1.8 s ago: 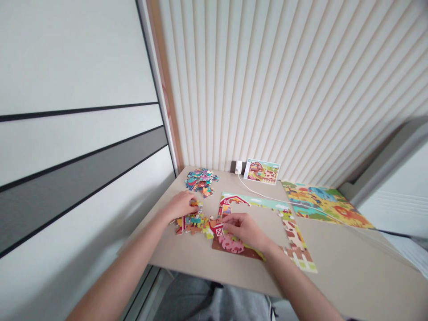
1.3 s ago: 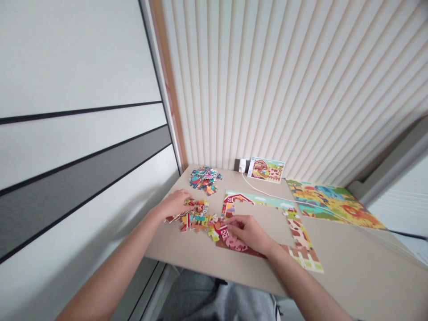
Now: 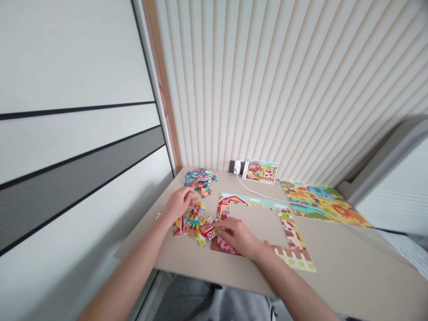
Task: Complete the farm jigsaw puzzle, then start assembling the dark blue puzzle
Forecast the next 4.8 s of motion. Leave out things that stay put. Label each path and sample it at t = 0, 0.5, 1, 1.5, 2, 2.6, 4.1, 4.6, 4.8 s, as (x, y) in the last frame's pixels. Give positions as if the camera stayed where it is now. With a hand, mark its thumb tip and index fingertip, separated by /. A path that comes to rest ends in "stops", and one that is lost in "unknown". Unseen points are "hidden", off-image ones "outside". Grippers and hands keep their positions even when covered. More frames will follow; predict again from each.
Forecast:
red barn window puzzle piece with green edge: (205, 234) (198, 241) stops
red and orange striped barn puzzle piece: hidden hidden hidden hidden (180, 222) (185, 217) (234, 207) (240, 207) (236, 208)
left hand: (193, 193)/(196, 193) (202, 213)/(201, 203) (196, 200)/(200, 194) (198, 201)/(201, 193) (183, 225)/(188, 214) (183, 223)/(191, 212) (224, 207)/(227, 207) stops
right hand: (218, 231)/(211, 227) (218, 241)/(204, 237) (220, 240)/(211, 235) (220, 239)/(211, 236) (220, 240)/(212, 237) (221, 242)/(211, 237) (240, 203)/(242, 205) (246, 202)/(241, 200) (243, 204)/(237, 197)

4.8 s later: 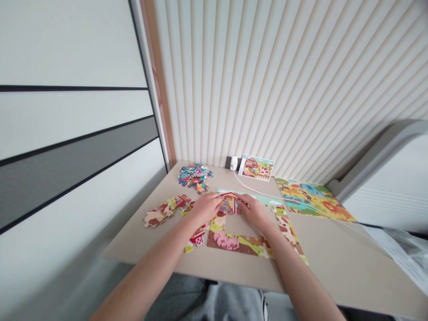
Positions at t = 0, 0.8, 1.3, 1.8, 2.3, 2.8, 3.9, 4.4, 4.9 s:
right hand: (239, 201)/(234, 194) (238, 208)/(233, 206) (237, 209)/(233, 201) (238, 207)/(232, 198) (239, 208)/(235, 210) (239, 208)/(235, 209) (238, 207)/(235, 207) stops

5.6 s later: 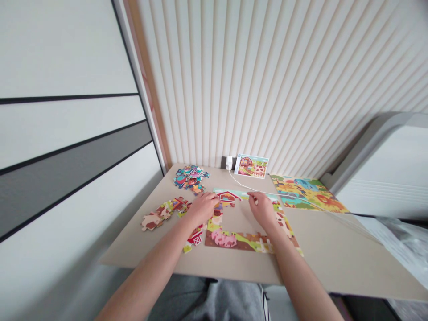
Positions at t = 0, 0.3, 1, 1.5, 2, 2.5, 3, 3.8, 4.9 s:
red barn window puzzle piece with green edge: (194, 238) (194, 238) (194, 239) (214, 214) (235, 196) (239, 201) stops
left hand: (213, 205)/(222, 203) (197, 197)/(204, 194) (191, 245)/(194, 227) (208, 217)/(206, 211) (221, 225)/(219, 208) (224, 232)/(230, 230) (224, 231)/(229, 231) stops
right hand: (251, 198)/(246, 196) (252, 199)/(247, 197) (248, 202)/(242, 200) (236, 211)/(228, 205) (246, 197)/(242, 199) (247, 197)/(243, 198) (247, 196)/(245, 200) (240, 203)/(241, 202) (254, 202)/(248, 201)

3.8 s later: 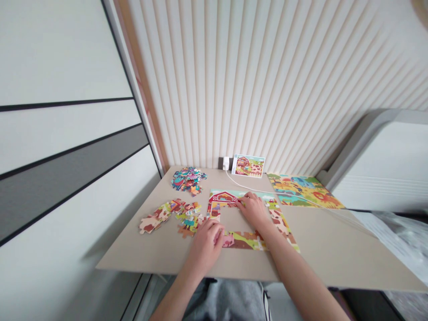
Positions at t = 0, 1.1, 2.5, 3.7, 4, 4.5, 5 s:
brown, white and yellow puzzle piece: (191, 209) (191, 209) hidden (209, 217) (213, 224) (243, 191) (236, 209)
left hand: (221, 232)/(227, 232) (222, 233)/(227, 233) (201, 220)/(210, 215) (202, 223)/(205, 210) (207, 231)/(212, 219) (205, 230)/(211, 230) (201, 227)/(208, 226)
right hand: (238, 202)/(239, 201) (251, 201)/(245, 200) (244, 200)/(242, 201) (230, 209)/(225, 209) (218, 223)/(218, 228) (250, 192)/(249, 200) (244, 207)/(248, 215)

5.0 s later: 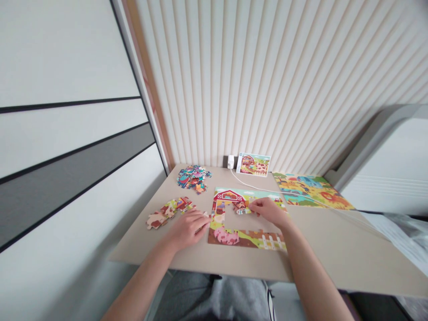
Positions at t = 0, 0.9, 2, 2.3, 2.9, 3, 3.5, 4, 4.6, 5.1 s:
brown, white and yellow puzzle piece: (241, 208) (203, 205) (198, 204) stops
red barn door puzzle piece: (184, 204) (184, 204) (181, 204) (176, 202) (226, 208) (228, 211) (229, 209) stops
left hand: (206, 224)/(213, 224) (195, 231)/(198, 223) (182, 209)/(183, 200) (176, 207)/(174, 198) (223, 216)/(229, 205) (224, 216)/(230, 205) (224, 215)/(228, 204) (224, 216)/(227, 217) (225, 217)/(231, 215) (231, 222)/(238, 215)
right hand: (249, 206)/(253, 213) (211, 203)/(215, 212) (226, 243)/(219, 241) (226, 244)/(220, 243) stops

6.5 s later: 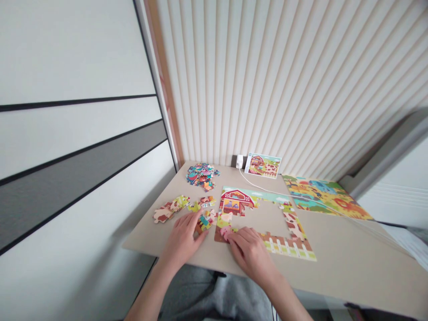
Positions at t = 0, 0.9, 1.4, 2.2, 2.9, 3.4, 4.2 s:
brown, white and yellow puzzle piece: (206, 202) (206, 202) (206, 202) (206, 202) (206, 202) (219, 210) hidden
teal, green and brown puzzle piece: (203, 222) (199, 221) hidden hidden hidden hidden (193, 224)
pink and green puzzle piece: (211, 217) (211, 217) (207, 224) stops
left hand: (205, 230)/(205, 210) (203, 231)/(210, 221) (206, 232)/(209, 218) (206, 233)/(203, 219) (203, 211)/(205, 197) (214, 216)/(218, 201) (234, 239)/(239, 236)

